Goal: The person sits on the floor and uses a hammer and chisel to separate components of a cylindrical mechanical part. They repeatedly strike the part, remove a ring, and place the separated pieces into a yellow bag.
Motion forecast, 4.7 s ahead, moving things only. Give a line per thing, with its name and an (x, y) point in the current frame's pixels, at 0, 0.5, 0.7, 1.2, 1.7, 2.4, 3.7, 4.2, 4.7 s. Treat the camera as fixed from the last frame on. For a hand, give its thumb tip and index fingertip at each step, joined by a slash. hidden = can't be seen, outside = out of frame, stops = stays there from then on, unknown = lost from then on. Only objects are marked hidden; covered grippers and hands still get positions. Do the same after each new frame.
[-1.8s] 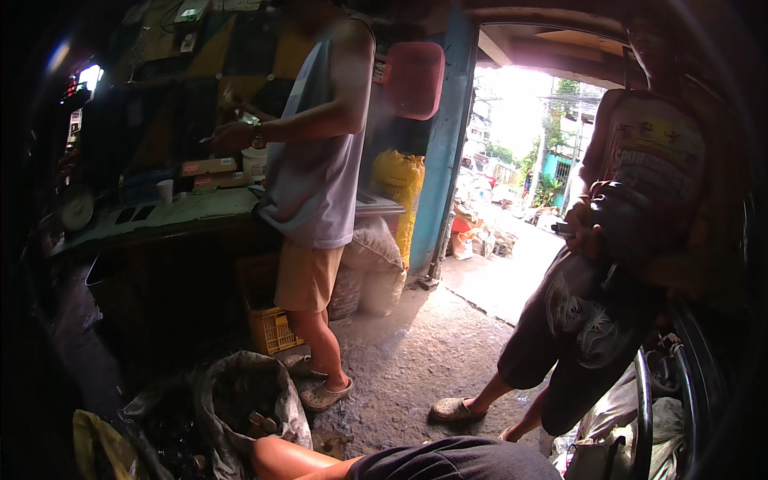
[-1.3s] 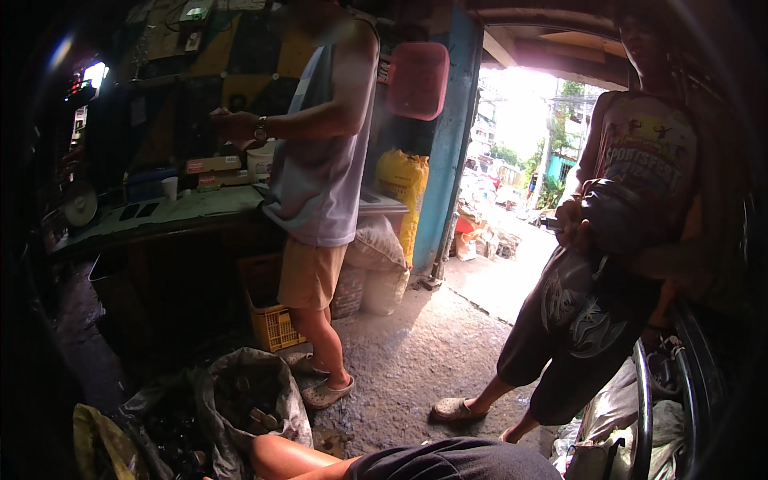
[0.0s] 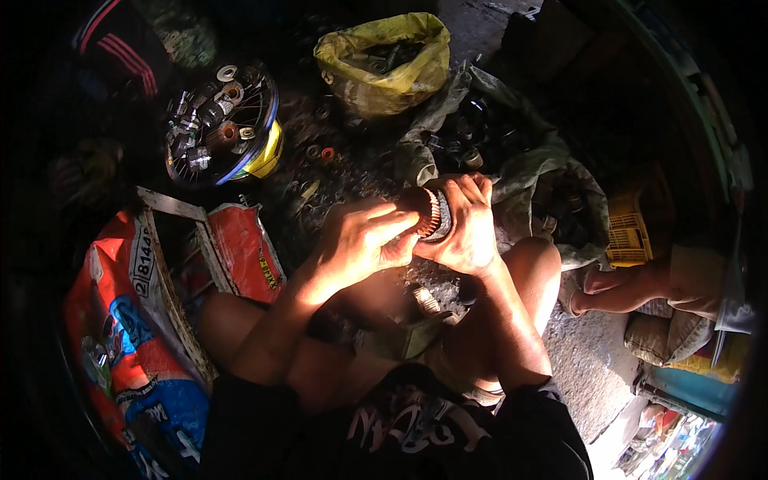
pleated orange filter element: (421, 212) (412, 207) (412, 210) (411, 211) (405, 207) (401, 210) (393, 199) (326, 167) (353, 188)
open metal filter casing: (446, 215) (439, 207) (437, 209) (430, 216) (428, 210) (429, 210) (427, 207) (435, 185) (435, 186)
left hand: (409, 238)/(411, 217) (415, 232)/(419, 173) (424, 230)/(416, 183) (420, 221)/(404, 185) (414, 202)/(396, 182) (400, 237)/(402, 181) (406, 205)/(388, 189) (334, 156)/(322, 161) (369, 201)/(360, 185)
right hand: (416, 229)/(431, 199) (408, 229)/(429, 185) (406, 232)/(422, 188) (404, 235)/(418, 188) (408, 223)/(425, 177) (399, 234)/(417, 183) (405, 223)/(425, 171) (427, 203)/(451, 160) (414, 209)/(455, 162)

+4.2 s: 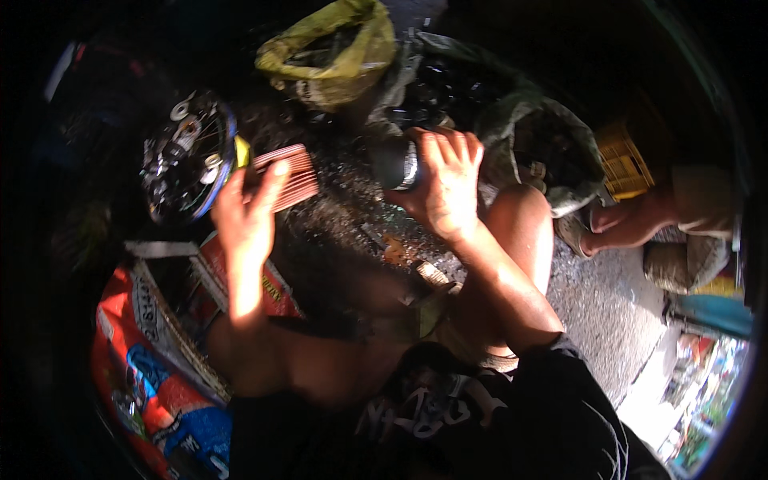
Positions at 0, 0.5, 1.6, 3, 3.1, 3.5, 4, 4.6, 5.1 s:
pleated orange filter element: (286, 176) (327, 187) hidden hidden hidden hidden hidden hidden hidden
open metal filter casing: (401, 164) (399, 167) (537, 170) hidden hidden hidden hidden hidden hidden
left hand: (288, 164)/(282, 171) (345, 196)/(334, 182) (404, 155)/(399, 155) (300, 235)/(288, 213) (303, 237)/(290, 214) (282, 233)/(271, 211) (272, 232)/(263, 216) (273, 233)/(262, 212) (287, 196)/(275, 181)
right hand: (398, 184)/(409, 136) (384, 195)/(413, 137) (496, 181)/(545, 134) (487, 46)/(502, 54) (490, 43)/(501, 50) (483, 38)/(490, 43) (471, 37)/(481, 38) (543, 44)/(420, 40) (480, 42)/(427, 52)

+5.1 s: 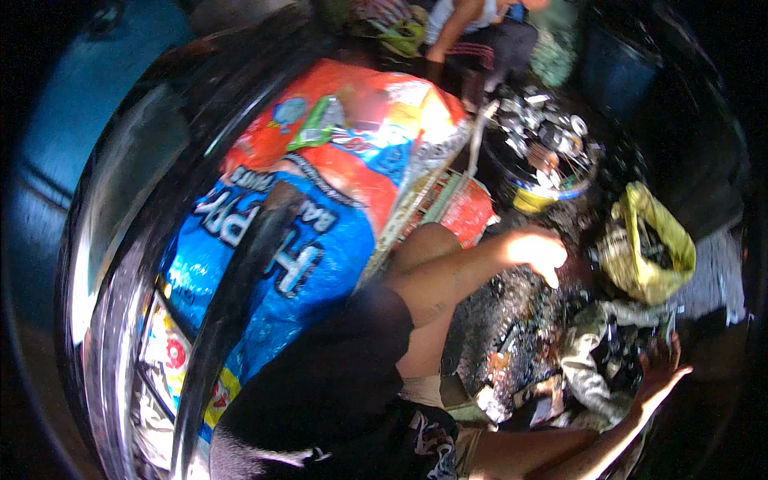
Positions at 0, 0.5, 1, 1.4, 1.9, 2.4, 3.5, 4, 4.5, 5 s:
left hand: (563, 274)/(566, 256) (550, 62)/(545, 47) (120, 200)/(110, 185) (123, 193)/(113, 179) (101, 242)/(96, 211) (99, 241)/(95, 220) unknown
right hand: (688, 365)/(673, 330) (618, 243)/(625, 232) (114, 127)/(116, 101) (140, 149)/(143, 137) (88, 262)/(76, 216) (156, 289)/(116, 249) (502, 241)/(518, 194) (622, 357)/(635, 344) (626, 360)/(641, 348) (626, 362)/(642, 351)

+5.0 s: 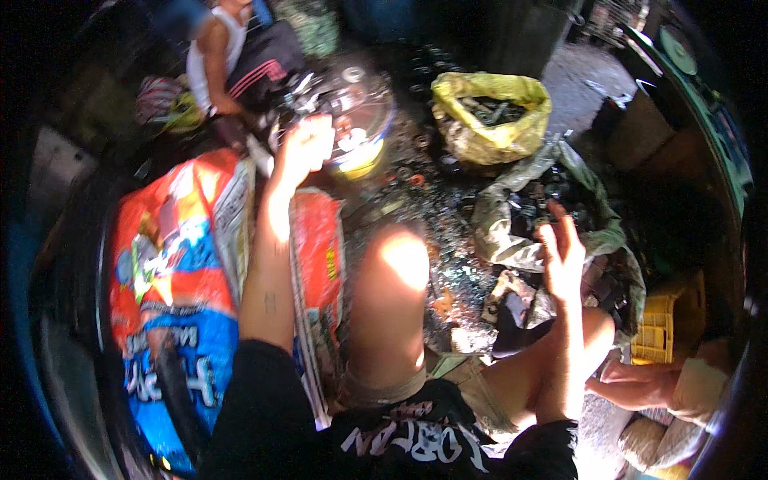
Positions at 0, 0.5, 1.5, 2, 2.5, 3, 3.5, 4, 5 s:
black oil filter canister: hidden hidden (313, 138) (312, 135) (331, 121) (417, 149) (451, 174) (498, 248) (448, 218)
left hand: (331, 130)/(338, 122) (382, 267)/(384, 267) (324, 148)/(303, 129) (317, 143)/(295, 128) (319, 113)/(329, 116) (401, 148)/(407, 135) (447, 158)/(465, 165) (517, 221)/(531, 231) (379, 238)/(378, 238)
right hand: (544, 228)/(555, 207) (512, 304)/(518, 281) (507, 319)/(518, 287) (522, 301)/(508, 290) (501, 314)/(510, 279) (501, 313)/(512, 278) (511, 255)/(524, 229) (521, 288)/(546, 231) (448, 230)/(460, 208)

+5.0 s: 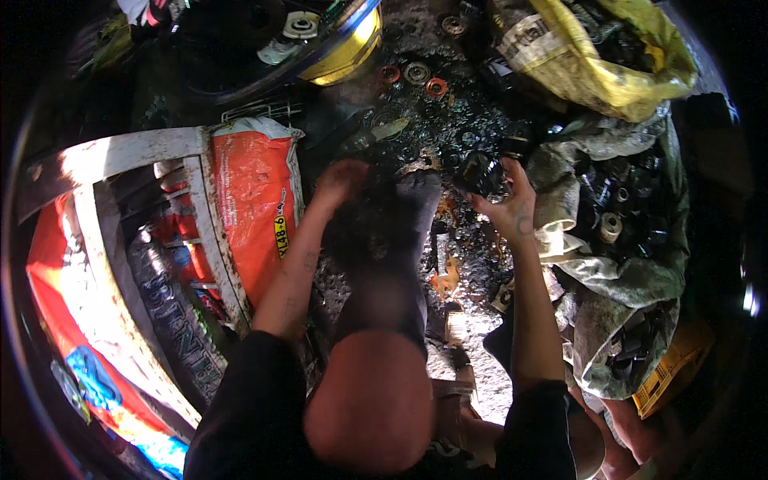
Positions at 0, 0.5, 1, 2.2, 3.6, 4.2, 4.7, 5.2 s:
black oil filter canister: (481, 175) (463, 170) (456, 171) hidden hidden hidden hidden hidden
knife-like chisel blade: (379, 132) (379, 132) (390, 129) (416, 169) (424, 164) (425, 161) (436, 150) (434, 163)
long-handled hammer: hidden (509, 179) (509, 179) (534, 211) (529, 217) (463, 202) (519, 213) (499, 206)
left hand: (368, 172)/(367, 169) (370, 155)/(368, 132) (365, 151)/(367, 126) (400, 179)/(401, 161) (405, 168)/(402, 163) (405, 169)/(400, 164) (412, 157)/(407, 153) (408, 171)/(405, 167)
right hand: (476, 197)/(505, 163) (447, 190)/(455, 150) (452, 193)/(449, 157) (536, 249)/(548, 246) (454, 246)/(448, 266) (456, 252)/(459, 267) (476, 264)/(472, 277) (463, 258)/(458, 269)

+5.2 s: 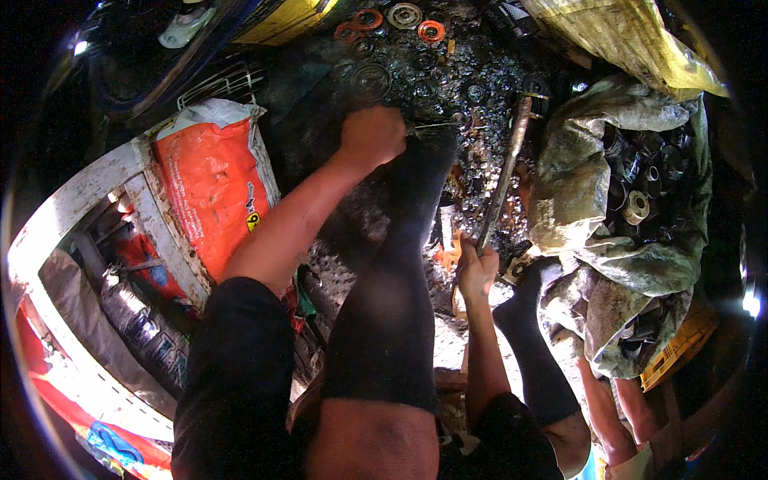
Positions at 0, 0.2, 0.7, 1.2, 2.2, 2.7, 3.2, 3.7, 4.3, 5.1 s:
knife-like chisel blade: (422, 127) (421, 127) (421, 124) (420, 126) (420, 85) (412, 127) (415, 126) (433, 82) (436, 108) (409, 127)
long-handled hammer: (505, 172) (588, 244) (585, 234) (472, 167) (510, 180) (503, 173) (507, 163) (493, 165) (502, 173) (495, 167)
left hand: (392, 138)/(387, 133) (390, 138)/(386, 133) (387, 137)/(382, 132) (384, 136)/(378, 131) (403, 117)/(401, 100) (376, 136)/(377, 126) (377, 138)/(375, 132) (395, 114)/(386, 104) (417, 128)/(416, 102) (382, 140)/(384, 123)
right hand: (466, 234)/(461, 247) (471, 221)/(462, 244) (475, 208)/(468, 227) (462, 216)/(462, 222) (475, 244)/(474, 258) (465, 232)/(463, 251) (474, 219)/(472, 235) (464, 228)/(466, 244) (469, 235)/(469, 251) (461, 227)/(460, 244)

